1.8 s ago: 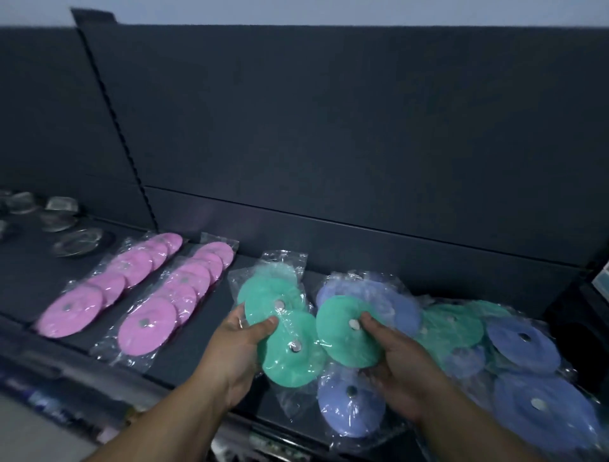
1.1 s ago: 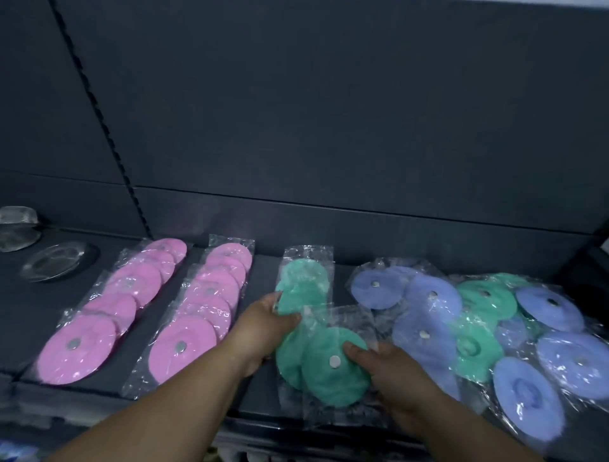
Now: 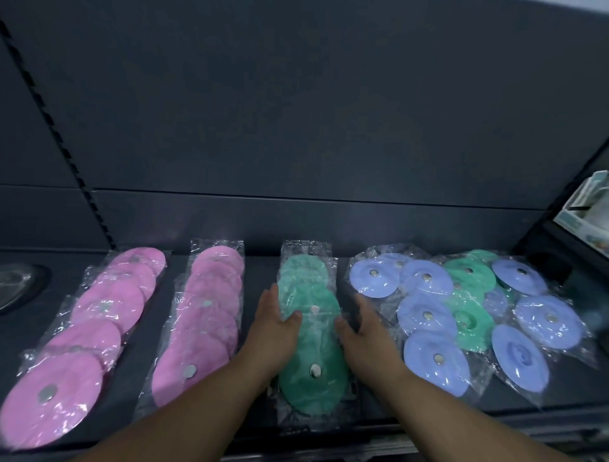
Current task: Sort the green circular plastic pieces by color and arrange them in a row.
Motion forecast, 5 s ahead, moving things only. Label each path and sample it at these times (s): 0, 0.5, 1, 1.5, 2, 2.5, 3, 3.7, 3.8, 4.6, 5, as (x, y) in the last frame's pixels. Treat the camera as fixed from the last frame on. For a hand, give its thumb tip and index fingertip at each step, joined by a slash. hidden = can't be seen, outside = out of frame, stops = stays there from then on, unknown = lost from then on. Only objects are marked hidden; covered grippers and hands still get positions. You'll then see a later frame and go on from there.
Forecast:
bunch of bagged green discs: (312, 322) (310, 320) (292, 317) stops
bagged green disc: (314, 375) (308, 354) stops
bagged green disc: (469, 276) (469, 276) (469, 276) (469, 276) (469, 276) (469, 276) (469, 276) (459, 283) (457, 278) (404, 258) (406, 259)
bagged green disc: hidden hidden hidden hidden hidden hidden hidden (467, 268) (466, 266) (485, 226) (432, 264)
bagged blue disc: (374, 276) (374, 276) (374, 276) (374, 276) (374, 276) (380, 276) (423, 262) stops
bagged blue disc: (426, 280) (426, 280) (426, 280) (426, 280) (426, 280) (424, 272) (477, 298) (530, 295) stops
bagged blue disc: (396, 261) (396, 261) (396, 261) (396, 261) (396, 261) (396, 261) (493, 259) hidden hidden (494, 278) hidden
left hand: (301, 305)/(276, 275) (303, 314)/(282, 284) (346, 307)/(331, 267) (489, 333)/(413, 272) (464, 298)/(414, 276) (392, 275)/(359, 253) (464, 280)/(460, 269) (481, 295)/(448, 269) (472, 293)/(453, 264) (408, 248)/(400, 250) (407, 261)/(406, 263)
right hand: (333, 318)/(341, 292) (324, 310)/(319, 292) (407, 301)/(409, 278) (482, 292)/(490, 262) (467, 272)/(469, 256) (432, 263)/(430, 246) (509, 241)/(502, 240) (473, 267)/(469, 253) (476, 265)/(475, 255) (501, 226)/(494, 225) (447, 260)/(432, 262)

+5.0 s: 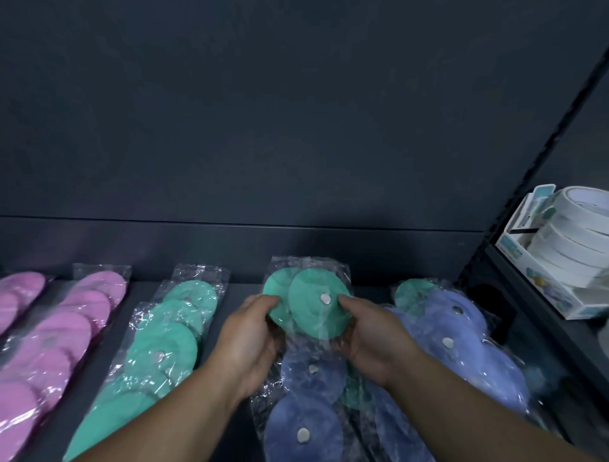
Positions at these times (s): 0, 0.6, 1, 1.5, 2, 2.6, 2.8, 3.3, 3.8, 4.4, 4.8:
bagged green disc: (284, 295) (229, 296) (213, 286) (249, 291) (262, 301) (265, 293) (259, 292) stops
bagged green disc: (319, 302) (266, 304) (250, 292) (280, 303) (288, 308) (268, 319) (267, 319) (250, 319) (256, 313) (249, 324) (249, 324)
bagged green disc: (354, 389) (354, 389) (354, 389) (354, 389) (354, 389) (354, 389) (354, 389) (354, 389) (354, 389) (354, 389) (359, 364)
bagged blue disc: (312, 298) (312, 298) (302, 295) (368, 336) (368, 336) (368, 336) (368, 336) (368, 336) (368, 336) (375, 313) (373, 305)
bagged blue disc: (304, 433) (304, 433) (304, 433) (304, 433) (304, 433) (304, 433) (304, 433) (304, 433) (304, 433) (296, 441) (280, 421)
bagged blue disc: (447, 344) (447, 344) (447, 344) (447, 344) (447, 344) (447, 344) (447, 344) (447, 344) (447, 344) (447, 344) (397, 378)
left hand: (277, 300)/(286, 300) (256, 304)/(224, 268) (241, 293)/(209, 265) (265, 304)/(247, 279) (260, 321)/(254, 295) (267, 326)/(242, 290) (256, 308)/(242, 274) (203, 307)/(214, 284) (268, 330)/(257, 290) (355, 457)/(323, 351) (369, 379)/(346, 318)
right hand: (334, 298)/(321, 299) (318, 280)/(324, 276) (304, 297)/(325, 273) (372, 293)/(376, 284) (288, 315)/(315, 285) (293, 316)/(285, 306) (286, 314)/(289, 291) (247, 340)/(248, 295) (319, 348)/(325, 289) (381, 329)/(369, 298) (396, 365)/(405, 319)

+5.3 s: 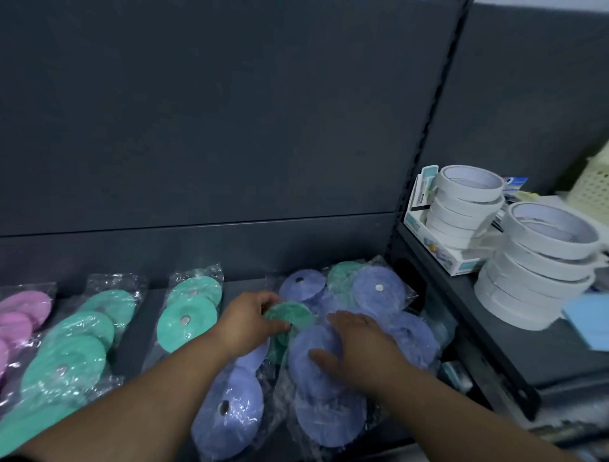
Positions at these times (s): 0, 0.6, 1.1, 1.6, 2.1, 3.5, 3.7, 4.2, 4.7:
bagged green disc: (288, 320) (280, 262) (291, 264) (289, 236) (278, 329) (270, 293) (266, 300) (224, 312) (257, 304)
bagged green disc: (344, 277) (344, 277) (333, 278) (338, 232) (323, 302) (296, 356) (291, 368) (247, 365) (271, 357)
bagged blue disc: (315, 362) (287, 388) stops
left hand: (288, 326)/(285, 307) (264, 257)/(263, 259) (272, 263)/(275, 266) (266, 229)/(263, 235) (282, 319)/(272, 307) (247, 298)/(257, 292) (271, 310)/(267, 299) (228, 320)/(218, 309) (261, 311)/(257, 304)
right hand: (310, 347)/(327, 310) (318, 307)/(337, 295) (318, 291)/(346, 263) (346, 216)/(352, 224) (316, 309)/(328, 296) (290, 301)/(296, 304) (279, 308)/(292, 315) (329, 291)/(365, 272) (336, 276)/(342, 278)

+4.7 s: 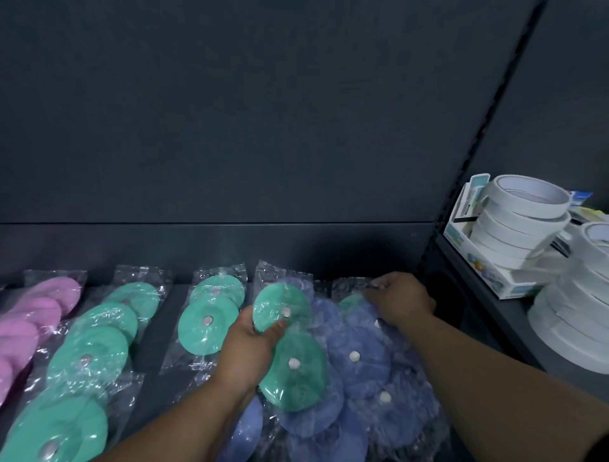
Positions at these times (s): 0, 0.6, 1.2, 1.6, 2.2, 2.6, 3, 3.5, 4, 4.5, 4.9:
bagged green disc: (282, 311) (275, 279) (259, 287) (271, 299) (253, 288) (159, 286) (125, 295) (151, 298) (186, 331) (213, 324) (198, 343)
bagged green disc: (293, 370) (299, 342) (302, 350) (306, 359) (277, 339) (177, 331) (115, 358) (145, 352) (192, 375) (213, 384) (188, 393)
bagged green disc: (352, 303) (373, 292) (359, 332) (352, 351) (301, 376) (209, 367) (158, 382) (182, 383) (213, 414) (232, 429) (212, 434)
bagged blue disc: hidden hidden hidden hidden hidden hidden hidden (308, 333) (330, 315) (339, 324) (339, 324)
bagged blue disc: (243, 429) (243, 429) (243, 429) (243, 429) (243, 429) (243, 429) (243, 410) (279, 362) (296, 352) stops
left hand: (286, 319)/(282, 311) (280, 289)/(277, 283) (264, 297)/(262, 288) (272, 311)/(272, 303) (240, 305)/(245, 291) (164, 323)/(153, 300) (124, 326)/(111, 305) (149, 330)/(143, 304) (187, 362)/(176, 334) (205, 355)/(201, 331) (191, 374)/(160, 335)
right hand: (365, 288)/(372, 290) (408, 218)/(403, 233) (359, 288)/(370, 304) (340, 351)/(348, 291) (299, 334)/(311, 350) (224, 335)/(245, 345) (221, 427)/(245, 367) (310, 319)/(322, 331) (294, 384)/(292, 330) (210, 404)/(220, 354) (206, 390)/(228, 371)

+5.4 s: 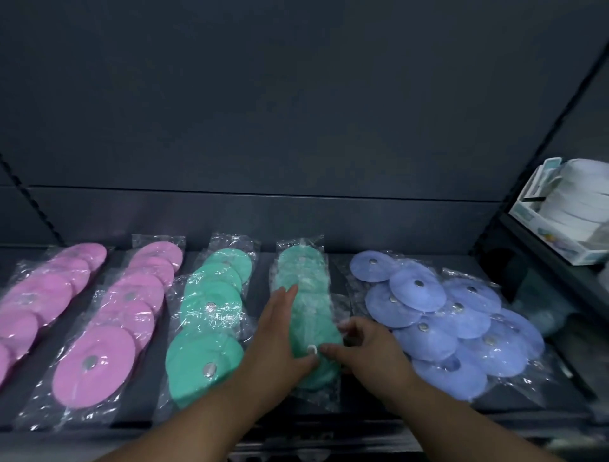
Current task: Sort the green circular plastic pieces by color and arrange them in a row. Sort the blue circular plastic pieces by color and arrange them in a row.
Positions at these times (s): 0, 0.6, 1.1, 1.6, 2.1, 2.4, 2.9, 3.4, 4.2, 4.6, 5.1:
bagged green disc: (309, 310) (300, 302) (304, 297) (300, 294) stops
bagged green disc: (312, 331) (303, 327) (310, 327) (301, 323) (292, 318) stops
bagged green disc: (314, 357) (304, 372) (312, 361) stops
bagged blue disc: (373, 266) (373, 266) (373, 266) (373, 266) (373, 266) (373, 266) (373, 266) (343, 260) (317, 253) (358, 253) (315, 246)
bagged blue disc: (418, 287) (418, 287) (418, 287) (408, 278) (407, 290) (402, 291) (402, 281) (380, 262) (396, 235) (405, 282) (355, 281)
left hand: (319, 346)/(295, 277) (316, 360)/(288, 296) (313, 312)/(281, 269) (355, 326)/(341, 287) (395, 292)/(364, 283) (434, 295)/(379, 258) (409, 293)/(389, 246) (368, 256)/(352, 250) (334, 244)/(317, 232) (368, 247)/(363, 233) (334, 250)/(326, 237)
right hand: (313, 348)/(332, 336) (321, 344)/(328, 328) (321, 297)/(319, 286) (397, 278)/(391, 263) (419, 297)/(436, 276) (426, 294)/(428, 277) (406, 285)/(420, 255) (389, 241)/(385, 237) (407, 219)/(407, 220) (405, 248)/(405, 249) (385, 275)/(393, 267)

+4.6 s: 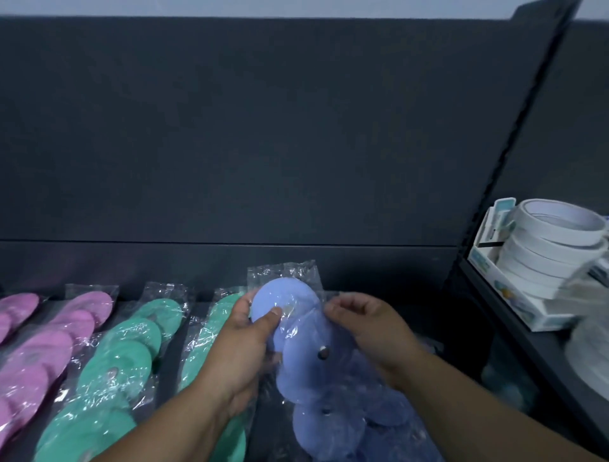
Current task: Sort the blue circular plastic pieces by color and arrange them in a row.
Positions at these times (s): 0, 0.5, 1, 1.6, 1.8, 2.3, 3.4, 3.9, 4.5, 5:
bagged blue disc: (284, 310) (232, 303) (210, 306) (247, 300) (278, 301) (302, 312) (310, 322) (313, 320) (316, 319) hidden
bagged blue disc: (321, 351) (261, 349) (241, 351) (276, 346) (300, 349) (314, 354) (320, 342) (321, 343) (322, 344) hidden
bagged blue disc: (303, 379) (303, 379) (304, 373) (369, 341) (378, 348) (401, 345) (378, 348) (330, 339) (282, 348) (299, 334)
bagged blue disc: hidden (335, 332) (335, 332) hidden hidden hidden hidden hidden (372, 326) (345, 352)
left hand: (280, 307)/(277, 290) (239, 311)/(228, 297) (217, 314)/(204, 299) (254, 306)/(243, 291) (284, 310)/(274, 294) (318, 323)/(282, 279) (334, 351)/(330, 314) (332, 328)/(319, 302) (282, 338)/(266, 312) (291, 324)/(297, 314)
right hand: (322, 308)/(322, 311) (313, 336)/(329, 325) (303, 392)/(306, 331) (375, 329)/(383, 317) (378, 339)/(396, 329) (315, 364)/(340, 299) (379, 346)/(394, 310) (368, 327)/(364, 322) (362, 320)/(380, 304) (345, 366)/(361, 375)

